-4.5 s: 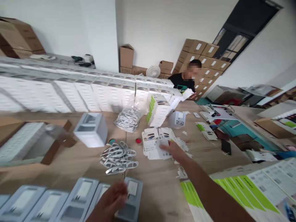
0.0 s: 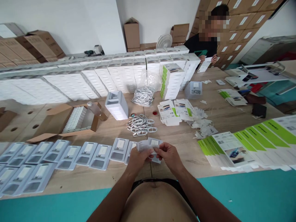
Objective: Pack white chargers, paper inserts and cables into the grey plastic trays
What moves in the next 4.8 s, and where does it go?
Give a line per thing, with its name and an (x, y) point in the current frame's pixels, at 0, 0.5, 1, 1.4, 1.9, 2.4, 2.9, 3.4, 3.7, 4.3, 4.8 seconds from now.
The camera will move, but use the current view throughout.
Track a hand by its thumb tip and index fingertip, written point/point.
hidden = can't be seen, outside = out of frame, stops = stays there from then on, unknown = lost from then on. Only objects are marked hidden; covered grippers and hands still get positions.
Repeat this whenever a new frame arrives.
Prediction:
stack of paper inserts: (144, 147) (146, 150) (134, 158) (128, 165) (144, 167) (168, 159) (157, 156) (152, 149) (150, 148) (151, 148) (144, 150)
grey plastic tray with charger: (155, 147) (155, 147) (155, 147) (151, 149) (162, 149) (178, 146) stops
grey plastic tray with charger: (131, 151) (131, 151) (131, 151) (131, 151) (138, 154) (162, 148) stops
folded white paper insert: (155, 154) (156, 157) (154, 156) (152, 156) (163, 156) hidden hidden hidden hidden hidden hidden
left hand: (153, 149)/(152, 147) (155, 155)/(154, 154) (140, 156)/(140, 158) (131, 161)/(135, 161) (146, 171)/(148, 170) (170, 161)/(172, 162) (163, 156)/(164, 155) (157, 151)/(158, 150) (157, 150)/(158, 148) (159, 152)/(158, 151) (146, 148)/(150, 148)
right hand: (155, 148)/(158, 150) (156, 154)/(158, 157) (158, 156)/(157, 156) (154, 158)/(154, 158) (169, 160)/(166, 158) (185, 158)/(180, 155) (164, 151)/(165, 156) (161, 151)/(158, 148) (165, 153)/(158, 149) (160, 153)/(161, 157) (164, 153)/(165, 153)

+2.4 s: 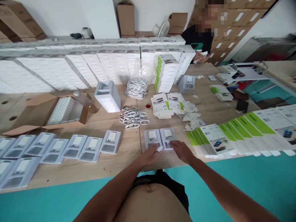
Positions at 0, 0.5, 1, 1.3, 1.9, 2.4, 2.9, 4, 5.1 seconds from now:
stack of paper inserts: (159, 149) (148, 147) (143, 141) (141, 139) (142, 139) (135, 142) (132, 140) (135, 143) (66, 172)
folded white paper insert: hidden hidden hidden hidden hidden hidden hidden (146, 148) (116, 149)
left hand: (160, 151)/(162, 152) (153, 146)/(154, 146) (148, 142)/(148, 141) (148, 141)/(149, 139) (149, 143)/(149, 142) (137, 139)/(141, 140) (135, 138)/(135, 137) (144, 146)/(142, 145) (71, 167)/(77, 168)
right hand: (175, 148)/(170, 146) (155, 142)/(155, 146) (152, 142)/(149, 139) (155, 143)/(149, 141) (151, 144)/(151, 147) (155, 144)/(155, 144) (155, 146)/(156, 149) (146, 143)/(145, 145) (107, 149)/(108, 149)

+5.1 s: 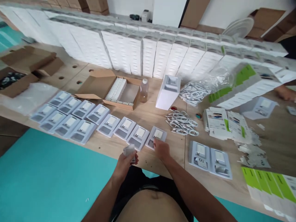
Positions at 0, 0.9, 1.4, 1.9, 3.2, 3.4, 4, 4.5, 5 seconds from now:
stack of paper inserts: (130, 153) (147, 156) (146, 154) (112, 135) (112, 134) (114, 135) (124, 137) (126, 138) (127, 139)
grey plastic tray with charger: (156, 138) (184, 146) stops
grey plastic tray with charger: (138, 137) (138, 137) (138, 137) (138, 137) (138, 136) (142, 137) (166, 139) stops
folded white paper insert: (154, 144) (183, 153) (183, 152) (183, 152) (183, 152) (183, 152) (183, 152) (183, 150) (183, 149)
folded white paper insert: hidden hidden hidden (114, 141) (131, 140) (140, 142) (167, 144) (170, 145) (170, 145)
left hand: (136, 151)/(136, 153) (151, 153)/(152, 153) (148, 152)/(149, 151) (115, 142)/(119, 139) (117, 133)/(119, 135) (119, 134)/(121, 134) (127, 138)/(129, 136) unknown
right hand: (154, 143)/(153, 143) (185, 161)/(181, 155) (152, 154)/(152, 152) (124, 143)/(122, 141) (130, 147)/(131, 143) (141, 148)/(140, 147) (173, 153)/(171, 146) (188, 151)/(185, 149) (186, 152)/(183, 151)

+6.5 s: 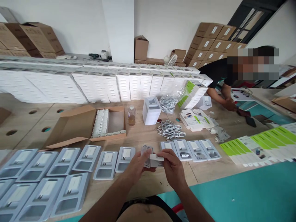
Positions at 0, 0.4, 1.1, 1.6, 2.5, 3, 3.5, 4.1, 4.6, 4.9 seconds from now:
stack of paper inserts: (148, 156) (149, 152) (144, 168) (140, 181) hidden hidden (114, 176) (114, 166) (114, 160) (112, 161)
grey plastic tray with charger: (125, 158) (125, 158) (125, 158) (125, 158) (137, 156) (144, 155) (156, 155) stops
folded white paper insert: (157, 160) (158, 161) (160, 165) (161, 167) (150, 164) (145, 162) (156, 160) stops
left hand: (151, 151)/(154, 155) (158, 157)/(156, 156) unknown

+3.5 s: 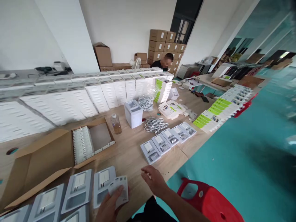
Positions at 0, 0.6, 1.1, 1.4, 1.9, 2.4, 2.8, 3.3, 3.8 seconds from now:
stack of paper inserts: (119, 190) (117, 179) (115, 173) (113, 176) (93, 208) outside outside outside outside
grey plastic tray with charger: (104, 184) (104, 184) (104, 184) (104, 184) (104, 184) (105, 187) (112, 180) (137, 158) (137, 158)
folded white paper insert: hidden (125, 178) (126, 180) (124, 183) (106, 213) (106, 195) (116, 187) (139, 164) (139, 164)
left hand: (126, 195)/(123, 187) (117, 172)/(121, 174) (125, 177)/(123, 177) (120, 177)/(119, 182) (101, 207)/(103, 207) outside outside outside outside
right hand: (143, 173)/(142, 168) (128, 175)/(124, 175) (125, 174)/(127, 176) (124, 176)/(126, 182) (106, 206)/(109, 210) (108, 192)/(107, 192) (118, 192)/(114, 191) (132, 188)/(130, 185) outside

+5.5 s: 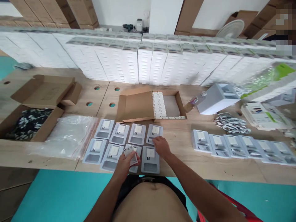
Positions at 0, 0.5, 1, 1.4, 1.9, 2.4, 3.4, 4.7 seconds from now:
stack of paper inserts: (130, 155) (134, 155) (150, 155) (160, 158) (159, 167) (149, 168) hidden hidden
grey plastic tray with charger: (154, 134) (169, 135) (188, 137) (188, 137) (188, 137) (188, 137) (188, 137) (190, 135)
grey plastic tray with charger: (150, 159) (150, 159) (150, 159) (150, 159) (150, 159) (150, 158) (164, 142) (172, 133)
grey plastic tray with charger: (137, 134) (137, 134) (137, 134) (137, 134) (137, 134) (137, 134) (137, 134) (146, 134)
left hand: (135, 151)/(136, 153) (136, 151)/(139, 151) (155, 153)/(155, 152) (159, 156)/(160, 157) (163, 166)/(158, 165) (147, 166)/(146, 165) (160, 161)/(165, 154) (148, 143)/(151, 144)
right hand: (153, 143)/(153, 143) (172, 145)/(170, 144) (177, 149)/(174, 148) (163, 158)/(159, 154) (164, 162)/(161, 162) (154, 167)/(152, 167) (183, 180)/(179, 177) (194, 144)/(187, 140)

